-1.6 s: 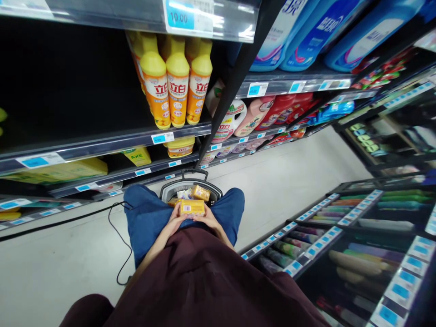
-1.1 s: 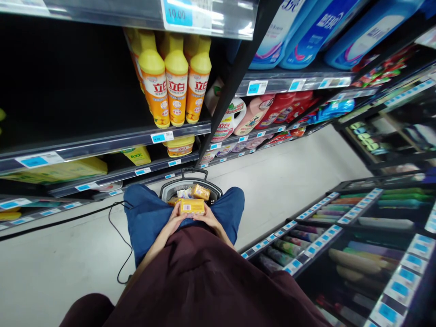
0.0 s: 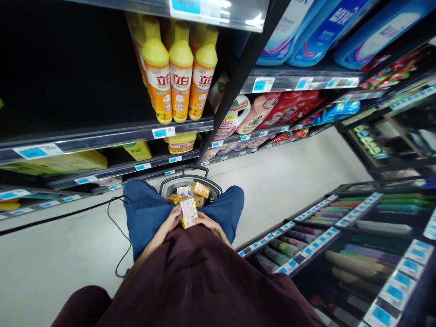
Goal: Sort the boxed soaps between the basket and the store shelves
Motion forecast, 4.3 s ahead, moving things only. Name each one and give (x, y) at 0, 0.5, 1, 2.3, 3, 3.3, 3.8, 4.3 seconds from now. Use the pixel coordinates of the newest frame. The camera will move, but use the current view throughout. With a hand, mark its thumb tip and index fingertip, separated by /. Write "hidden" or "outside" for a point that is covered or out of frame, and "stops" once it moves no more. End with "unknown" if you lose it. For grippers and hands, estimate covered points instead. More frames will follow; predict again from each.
yellow and blue OMO soap pack: (189, 213) (193, 207) (194, 205) (193, 206) (195, 209) stops
left hand: (182, 210)/(187, 203) (179, 208)/(188, 199) (181, 204)/(187, 196) (184, 208)/(188, 198) (193, 221)/(192, 202) (189, 211)/(192, 205) stops
right hand: (192, 221)/(189, 215) (187, 216)/(192, 204) (185, 213)/(196, 202) (185, 215)/(195, 201) (199, 212)/(199, 210) (200, 208)/(198, 207) stops

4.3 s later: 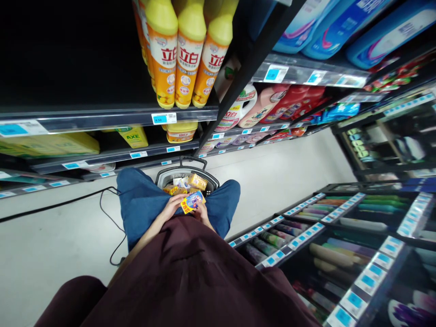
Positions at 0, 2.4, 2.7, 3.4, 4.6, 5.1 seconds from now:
yellow and blue OMO soap pack: (193, 202) (191, 217) (191, 213) (193, 202) stops
left hand: (184, 199)/(188, 196) (185, 211)/(191, 196) (184, 211)/(187, 193) (189, 211)/(187, 194) stops

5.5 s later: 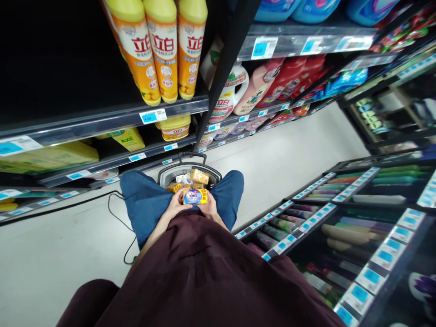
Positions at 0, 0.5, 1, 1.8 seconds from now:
left hand: (192, 207)/(189, 190) (186, 195)/(189, 190) (189, 200)/(190, 190) (183, 210)/(190, 203)
right hand: (205, 189)/(199, 189) (195, 203)/(198, 189) (197, 201)/(199, 189) (196, 211)/(198, 192)

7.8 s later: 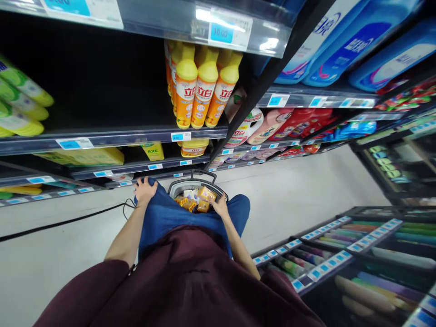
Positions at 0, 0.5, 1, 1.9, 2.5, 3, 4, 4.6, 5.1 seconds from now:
yellow and blue OMO soap pack: (207, 194) (208, 195) (208, 194) (232, 199) (228, 201) (213, 204) (198, 206) stops
left hand: (156, 180)/(148, 177) (156, 181)/(148, 177) (157, 181)/(148, 177) (155, 181)/(147, 176) (189, 208)/(190, 203) (199, 217)/(198, 197) stops
right hand: (209, 197)/(223, 192) (198, 193)/(214, 196) (206, 194)/(214, 192) (237, 202)/(229, 199) (231, 202)/(226, 199) (218, 206)/(210, 204) (193, 218)/(200, 204) (193, 218)/(200, 204) (201, 208)/(201, 204)

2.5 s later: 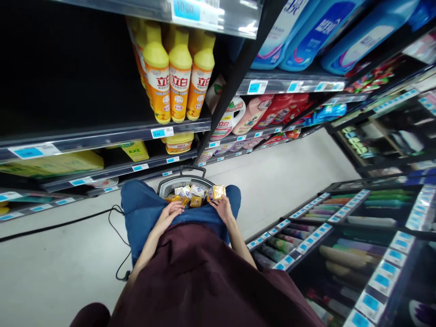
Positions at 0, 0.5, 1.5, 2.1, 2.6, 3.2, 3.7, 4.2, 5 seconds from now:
yellow and blue OMO soap pack: (216, 193) (202, 199) (187, 203) (187, 204) (188, 203) (190, 202) (192, 203) (192, 203) (189, 209)
left hand: (180, 206)/(181, 201) (191, 213)/(188, 193) stops
right hand: (222, 194)/(216, 192) (209, 200)/(201, 199) (185, 215)/(192, 201) (186, 215)/(191, 200) (192, 204)/(192, 200) (197, 201)/(192, 201) (206, 200)/(188, 203) (206, 200)/(188, 202) (199, 199)/(186, 202)

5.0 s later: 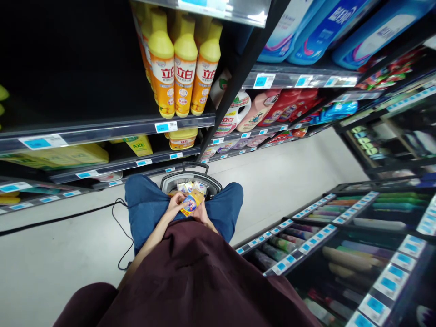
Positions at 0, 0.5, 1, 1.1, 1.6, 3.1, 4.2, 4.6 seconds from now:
left hand: (189, 203)/(184, 199) (186, 199)/(185, 191) (182, 194)/(179, 190) (182, 194)/(180, 190) (182, 192)/(182, 191) (183, 193)/(183, 192) (181, 193)/(182, 189) (178, 191)/(180, 191)
right hand: (201, 196)/(188, 198) (193, 201)/(187, 206) (189, 205)/(192, 203) (195, 200)/(196, 203) (193, 202)/(195, 198) (201, 196)/(194, 200) (196, 200)/(195, 196) (189, 209)/(195, 196)

